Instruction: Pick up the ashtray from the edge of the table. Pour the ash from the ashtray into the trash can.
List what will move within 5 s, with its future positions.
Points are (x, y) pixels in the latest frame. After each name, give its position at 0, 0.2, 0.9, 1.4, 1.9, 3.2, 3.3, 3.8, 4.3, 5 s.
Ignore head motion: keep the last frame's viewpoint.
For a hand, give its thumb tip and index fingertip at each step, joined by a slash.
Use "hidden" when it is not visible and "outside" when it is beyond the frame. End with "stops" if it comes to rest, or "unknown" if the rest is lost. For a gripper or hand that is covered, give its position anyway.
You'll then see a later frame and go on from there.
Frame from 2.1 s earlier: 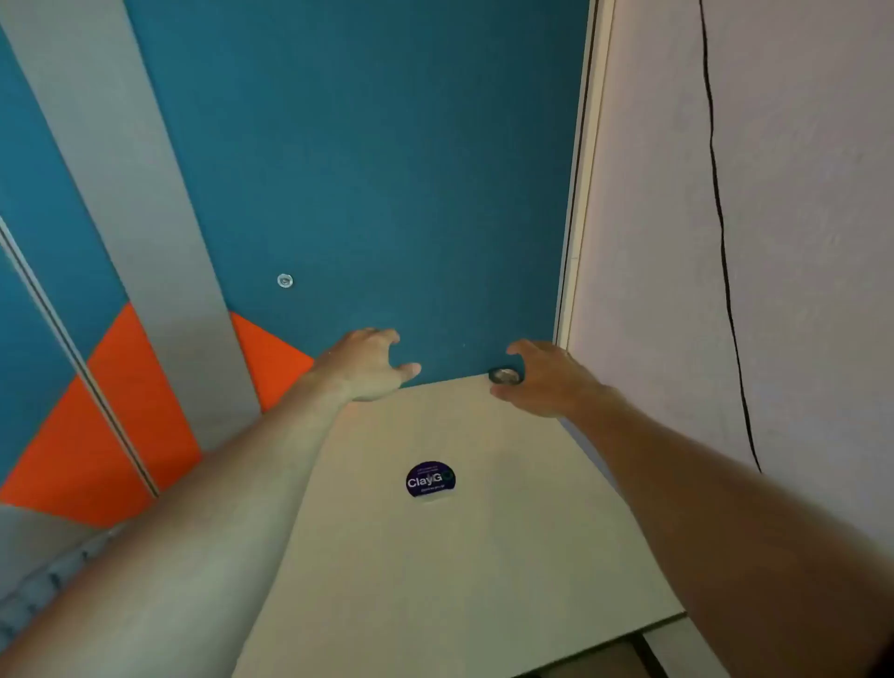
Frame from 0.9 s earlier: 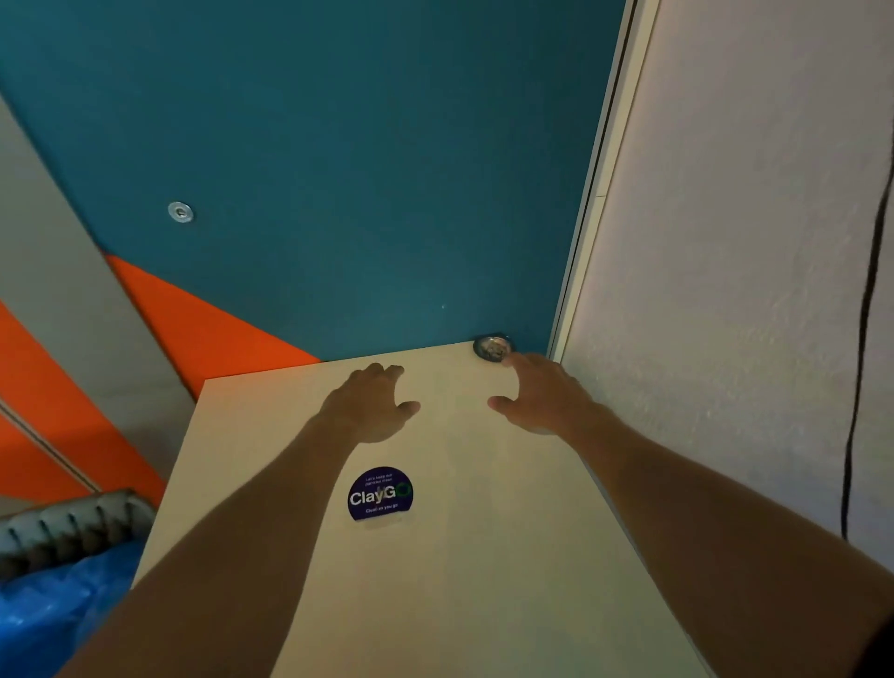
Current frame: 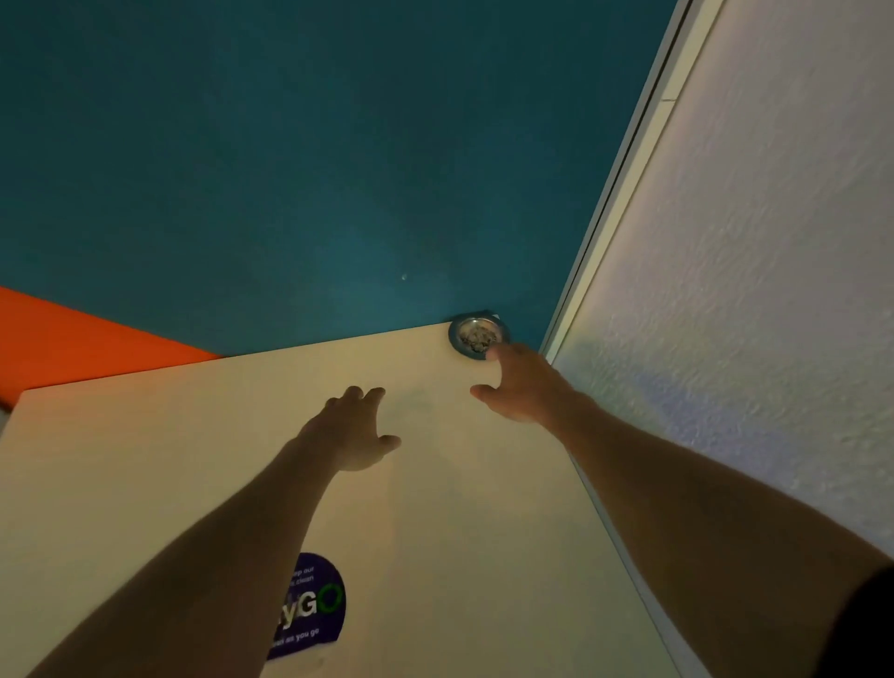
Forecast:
round metal ashtray: (478, 335) (478, 335) (478, 337) (477, 337) (485, 345) (465, 329) (459, 328) (380, 342) (162, 435) outside
left hand: (399, 436)/(379, 386) (418, 438)/(396, 385) (417, 457)/(419, 384) (417, 456)/(419, 383) (417, 456)/(418, 384) (415, 317)/(425, 340) (413, 315)/(422, 338) (319, 345)/(330, 360) (46, 467)/(70, 482) outside
right hand: (470, 389)/(490, 352) (476, 368)/(492, 342) (497, 339)/(499, 350) (493, 339)/(497, 345) (505, 352)/(508, 353) (507, 333)/(508, 333) (501, 330)/(501, 330) (428, 345)/(427, 344) (213, 433)/(212, 429) outside

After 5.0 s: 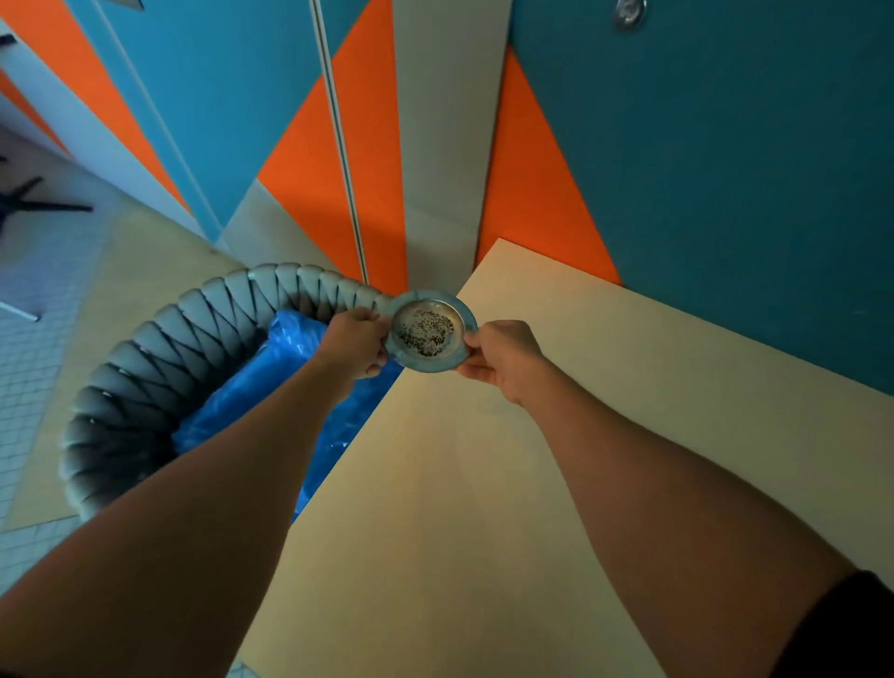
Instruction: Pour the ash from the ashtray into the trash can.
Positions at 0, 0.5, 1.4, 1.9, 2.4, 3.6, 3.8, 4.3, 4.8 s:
round metal ashtray: (429, 330) (337, 360) (288, 377) (269, 378) (249, 374) (250, 367) (250, 365) (256, 363) (259, 363)
left hand: (385, 319)/(387, 331) (296, 353)/(299, 366) (252, 378)/(253, 387) (238, 374)/(240, 384) (227, 372)/(224, 380) (235, 369)/(230, 379) (236, 369)/(230, 379) (241, 370)/(236, 379) (243, 373)/(239, 380)
right hand: (465, 339)/(462, 339) (369, 363)/(372, 364) (322, 418)/(347, 431) (332, 419)/(345, 428) stops

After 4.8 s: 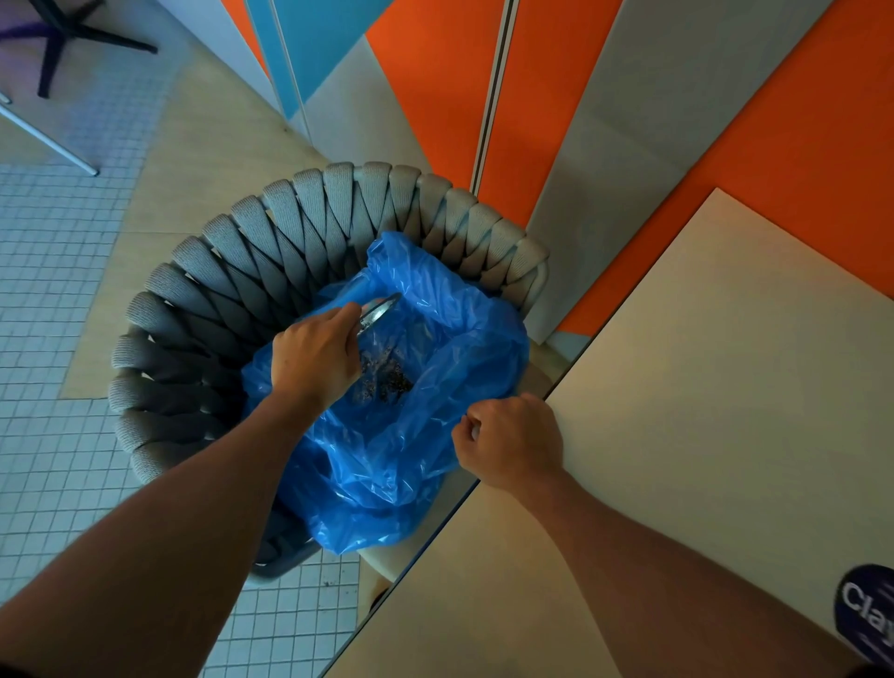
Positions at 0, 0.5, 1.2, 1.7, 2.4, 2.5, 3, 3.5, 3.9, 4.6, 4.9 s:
round metal ashtray: (373, 315) (376, 319) (379, 316) (372, 338) (376, 337) (376, 337) (381, 338) (386, 342) (375, 332) (360, 324) (362, 322)
left hand: (350, 324)/(344, 334) (352, 333)/(348, 341) (358, 329)/(351, 334) (359, 342)/(356, 339) (360, 351)/(361, 347) (362, 347)/(361, 346) (367, 344)/(369, 330) (368, 347)/(378, 327) (360, 326)/(352, 340) (322, 340)/(327, 344) (325, 344)/(332, 338)

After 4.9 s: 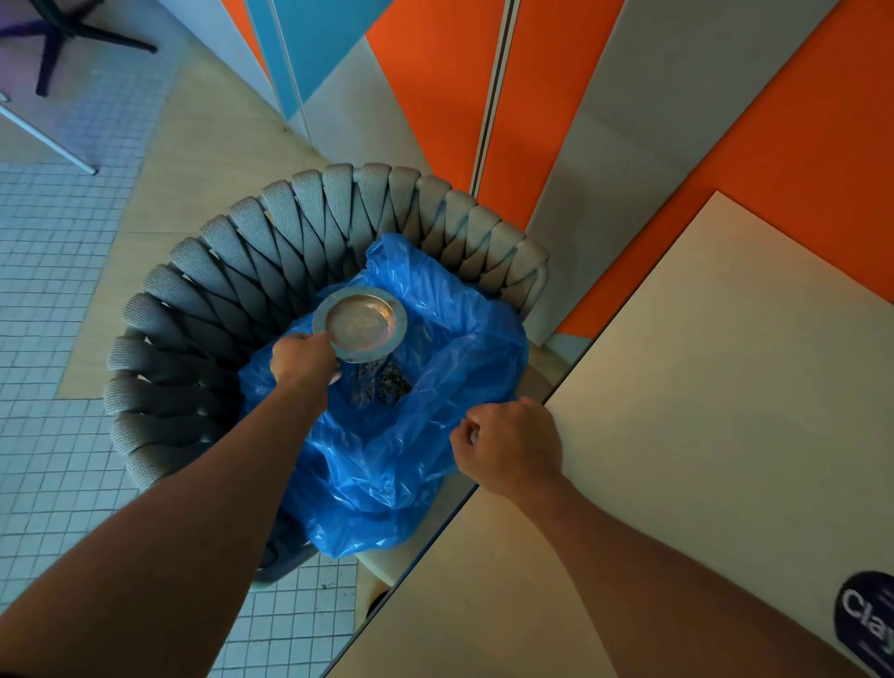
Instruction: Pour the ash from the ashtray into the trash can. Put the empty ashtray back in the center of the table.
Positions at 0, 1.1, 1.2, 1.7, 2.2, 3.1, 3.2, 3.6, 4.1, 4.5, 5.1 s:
round metal ashtray: (360, 324) (506, 389) (527, 405) (599, 474) (756, 572) outside outside (890, 637) outside stops
left hand: (323, 347)/(330, 341) (455, 377)/(459, 389) (477, 389)/(478, 399) (551, 424)/(529, 402) (666, 490)/(643, 466) (848, 565)/(818, 533) (862, 568)/(832, 535) (889, 553)/(859, 527) outside (865, 577)/(867, 591) (891, 573)/(889, 576)
right hand: (463, 420)/(483, 442) (560, 398)/(580, 391) (580, 416)/(589, 410) (652, 488)/(659, 492) (816, 600)/(827, 603) outside outside outside outside outside outside

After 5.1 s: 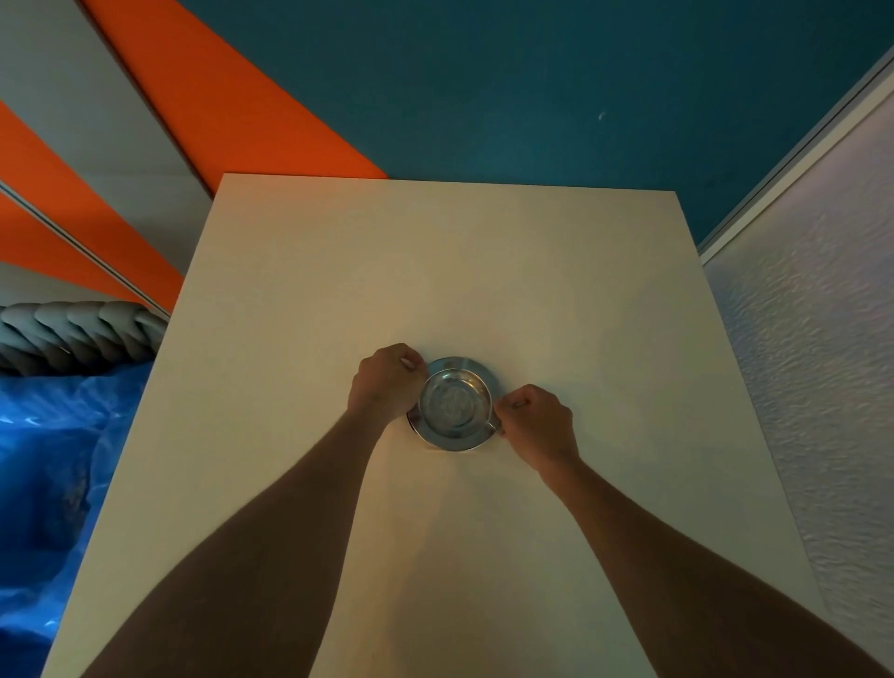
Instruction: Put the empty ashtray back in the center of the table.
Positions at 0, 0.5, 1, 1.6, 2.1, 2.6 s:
left hand: (420, 364)/(424, 366) (412, 378)/(418, 378) (408, 380)/(414, 381) (403, 390)/(414, 382) (403, 391)/(415, 383) (409, 385)/(411, 383)

